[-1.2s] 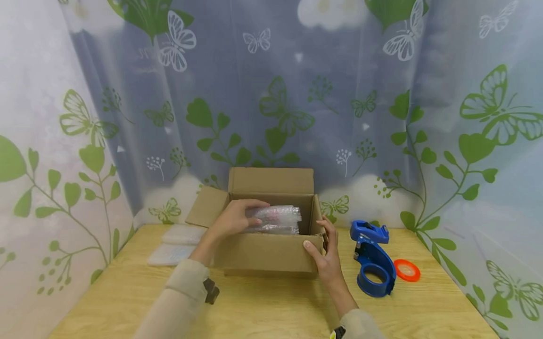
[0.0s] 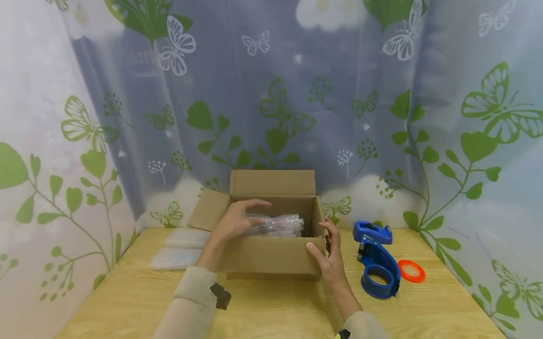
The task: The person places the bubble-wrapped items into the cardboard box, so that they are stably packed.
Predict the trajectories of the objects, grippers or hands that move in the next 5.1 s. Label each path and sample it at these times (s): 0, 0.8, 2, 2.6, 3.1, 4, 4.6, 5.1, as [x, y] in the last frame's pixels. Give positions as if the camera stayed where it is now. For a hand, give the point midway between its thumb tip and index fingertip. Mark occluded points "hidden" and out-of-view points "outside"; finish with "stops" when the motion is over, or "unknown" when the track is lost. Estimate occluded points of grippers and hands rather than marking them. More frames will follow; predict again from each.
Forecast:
white bubble-wrapped roll: [181, 259] [181, 259] [181, 259] [190, 259] [190, 264] [161, 267] [151, 254] [178, 238]
left hand: [268, 211] [239, 223] [195, 241] [195, 255] [193, 262] [164, 262] [154, 249] [177, 234]

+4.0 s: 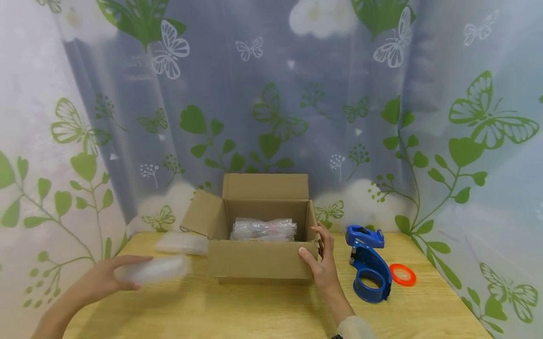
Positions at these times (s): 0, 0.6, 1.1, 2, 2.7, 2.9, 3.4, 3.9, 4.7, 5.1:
white bubble-wrapped roll: [151, 271] [140, 258] [167, 241] [239, 218] [272, 226] [274, 225] [270, 229] [267, 235] [262, 234] [262, 234]
left hand: [154, 266] [144, 252] [167, 237] [235, 216] [266, 222] [269, 223] [267, 225] [265, 221] [246, 214] [224, 210]

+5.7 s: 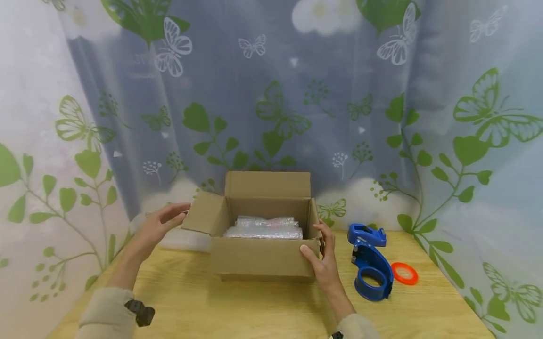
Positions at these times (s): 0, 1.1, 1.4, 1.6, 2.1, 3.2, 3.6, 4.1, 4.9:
white bubble-wrapped roll: [186, 241] [186, 241] [193, 240] [192, 242] [192, 244] [190, 250] [168, 238] [139, 210] [198, 184]
left hand: [193, 208] [197, 233] [196, 238] [195, 240] [193, 240] [190, 249] [168, 236] [142, 211] [196, 185]

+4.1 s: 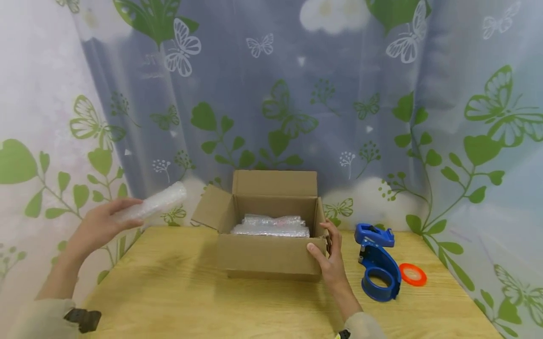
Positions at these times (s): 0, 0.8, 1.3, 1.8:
white bubble-wrapped roll: [151, 205] [210, 180] [250, 190] [276, 210]
left hand: [151, 209] [204, 183] [243, 190] [266, 207]

